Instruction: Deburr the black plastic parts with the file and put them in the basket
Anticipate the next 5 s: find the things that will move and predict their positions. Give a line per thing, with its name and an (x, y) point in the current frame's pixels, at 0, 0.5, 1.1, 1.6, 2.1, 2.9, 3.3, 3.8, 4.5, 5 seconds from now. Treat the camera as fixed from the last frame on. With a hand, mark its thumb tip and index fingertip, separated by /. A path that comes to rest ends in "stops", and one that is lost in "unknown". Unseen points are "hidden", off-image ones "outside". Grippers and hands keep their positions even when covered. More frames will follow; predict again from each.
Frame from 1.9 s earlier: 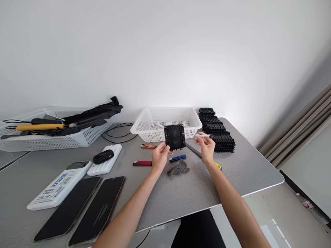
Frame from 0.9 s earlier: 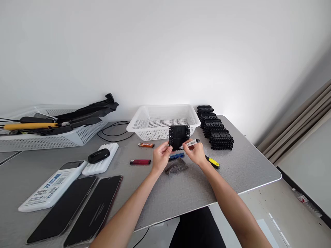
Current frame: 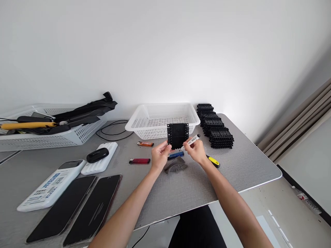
black plastic plate part: (178, 135) (177, 135) (179, 136) (179, 137) (183, 140) (178, 137) (163, 131) (165, 134) (161, 123) (160, 106)
white marker pen: (191, 141) (191, 147) (190, 147) (191, 147) (194, 140) (198, 139) (185, 144) (185, 146) stops
left hand: (173, 146)/(171, 140) (172, 144)/(172, 140) (174, 145)/(173, 140) (174, 145)/(173, 140) (177, 147)/(176, 142) (170, 143)/(170, 140) (156, 139)/(156, 138) (156, 140)/(159, 139) (150, 120)/(155, 121) (143, 103)/(140, 99)
right hand: (184, 143)/(185, 148) (184, 145)/(184, 144) (184, 145)/(182, 144) (184, 144)/(183, 142) (190, 140)/(187, 133) (192, 139)/(193, 130) (182, 151)/(180, 139) (185, 150)/(177, 145) (173, 114)/(177, 123) (167, 102)/(168, 107)

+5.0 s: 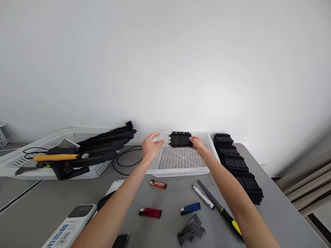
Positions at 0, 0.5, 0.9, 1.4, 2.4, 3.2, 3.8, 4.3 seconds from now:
black plastic plate part: (180, 139) (173, 145) (173, 149) stops
black plastic plate part: (249, 184) (249, 184) (249, 184) (249, 184) (246, 187) (219, 172) (182, 155) (188, 157)
blue lighter: (190, 208) (190, 208) (190, 208) (190, 208) (190, 208) (190, 208) (189, 208) (208, 175)
left hand: (166, 140)/(162, 134) (166, 148)/(165, 146) (171, 152)/(169, 152) (179, 144)/(178, 140) (192, 234)/(187, 213) (213, 188)/(207, 171) (172, 169)/(169, 158) (178, 171)/(174, 158)

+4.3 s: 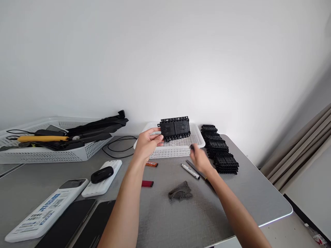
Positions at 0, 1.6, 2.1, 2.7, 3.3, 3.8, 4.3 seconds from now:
black plastic plate part: (175, 129) (187, 128) (183, 128) (184, 130) (186, 131) (183, 129) (189, 132)
blue lighter: (192, 148) (207, 128) (203, 128) (204, 130) (205, 131) (195, 130) (182, 146)
right hand: (191, 152)/(189, 151) (198, 127)/(199, 130) (196, 127)/(198, 131) (197, 129)/(198, 132) (199, 129)/(199, 131) (190, 129)/(190, 135) (181, 136)/(183, 145)

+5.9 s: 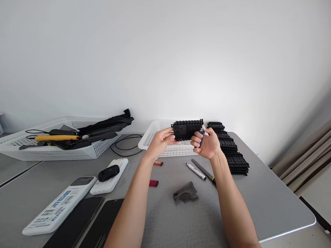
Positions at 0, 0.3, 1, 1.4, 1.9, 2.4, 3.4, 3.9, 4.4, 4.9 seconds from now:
black plastic plate part: (188, 130) (189, 130) (194, 131) (183, 123) (193, 133) (188, 134) (193, 133) (193, 133) (193, 133) (185, 131)
blue lighter: (202, 136) (198, 138) (186, 143) (210, 130) (212, 130) (206, 133) (195, 141) (196, 140) (195, 140) (198, 139)
left hand: (179, 135)/(180, 128) (180, 136)/(181, 129) (183, 138)/(187, 133) (178, 133)/(177, 127) (189, 137)/(187, 129) (184, 135)/(182, 130) (186, 139)/(190, 134) (185, 138)/(188, 133) (185, 138)/(188, 133) (182, 135)/(183, 131)
right hand: (203, 131)/(204, 137) (201, 132)/(201, 138) (188, 133)/(188, 142) (197, 126)/(202, 131) (202, 127)/(203, 132) (204, 125)/(203, 131) (193, 133)/(193, 140) (195, 132)/(196, 138) (195, 132)/(194, 139) (193, 128)/(195, 136)

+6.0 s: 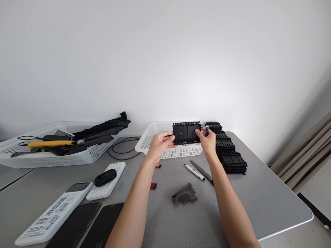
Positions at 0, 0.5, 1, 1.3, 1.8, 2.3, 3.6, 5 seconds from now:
black plastic plate part: (187, 133) (185, 130) (192, 133) (193, 133) (188, 131) (185, 131) (184, 125) (188, 133)
blue lighter: (207, 131) (188, 141) (185, 146) (186, 146) (190, 141) (200, 138) (207, 132) (188, 142)
left hand: (177, 137)/(177, 135) (176, 134)/(176, 131) (179, 136)/(181, 133) (180, 136)/(182, 133) (177, 135)/(177, 132) (174, 134)/(173, 131) (175, 134)/(172, 129) (181, 137)/(181, 135)
right hand: (197, 129)/(200, 131) (188, 130)/(188, 139) (184, 138)/(184, 145) (185, 138)/(186, 144) (191, 136)/(191, 141) (200, 132)/(201, 138) (197, 127)/(201, 128) (186, 135)/(187, 142)

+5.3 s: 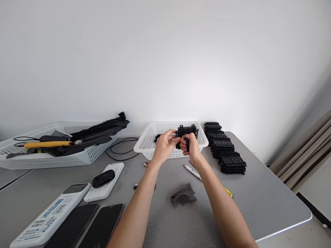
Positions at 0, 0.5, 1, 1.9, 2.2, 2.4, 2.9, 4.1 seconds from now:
black plastic plate part: (187, 134) (186, 133) (186, 134) (182, 129) (185, 127) (182, 125) (179, 122) (191, 128)
blue lighter: (188, 144) (188, 142) (187, 144) (201, 134) (207, 131) (206, 128) (189, 140) (186, 147)
left hand: (181, 137)/(181, 135) (180, 137)/(179, 134) (180, 137)/(180, 134) (169, 128)/(171, 126) (178, 134)/(175, 129) (176, 134)/(172, 130) (174, 132)/(168, 129) (180, 137)/(178, 131)
right hand: (185, 136)/(186, 143) (188, 136)/(187, 141) (185, 135)/(185, 142) (191, 132)/(199, 134) (196, 129)/(202, 133) (200, 126)/(200, 132) (189, 128)/(186, 139) (185, 138)/(185, 145)

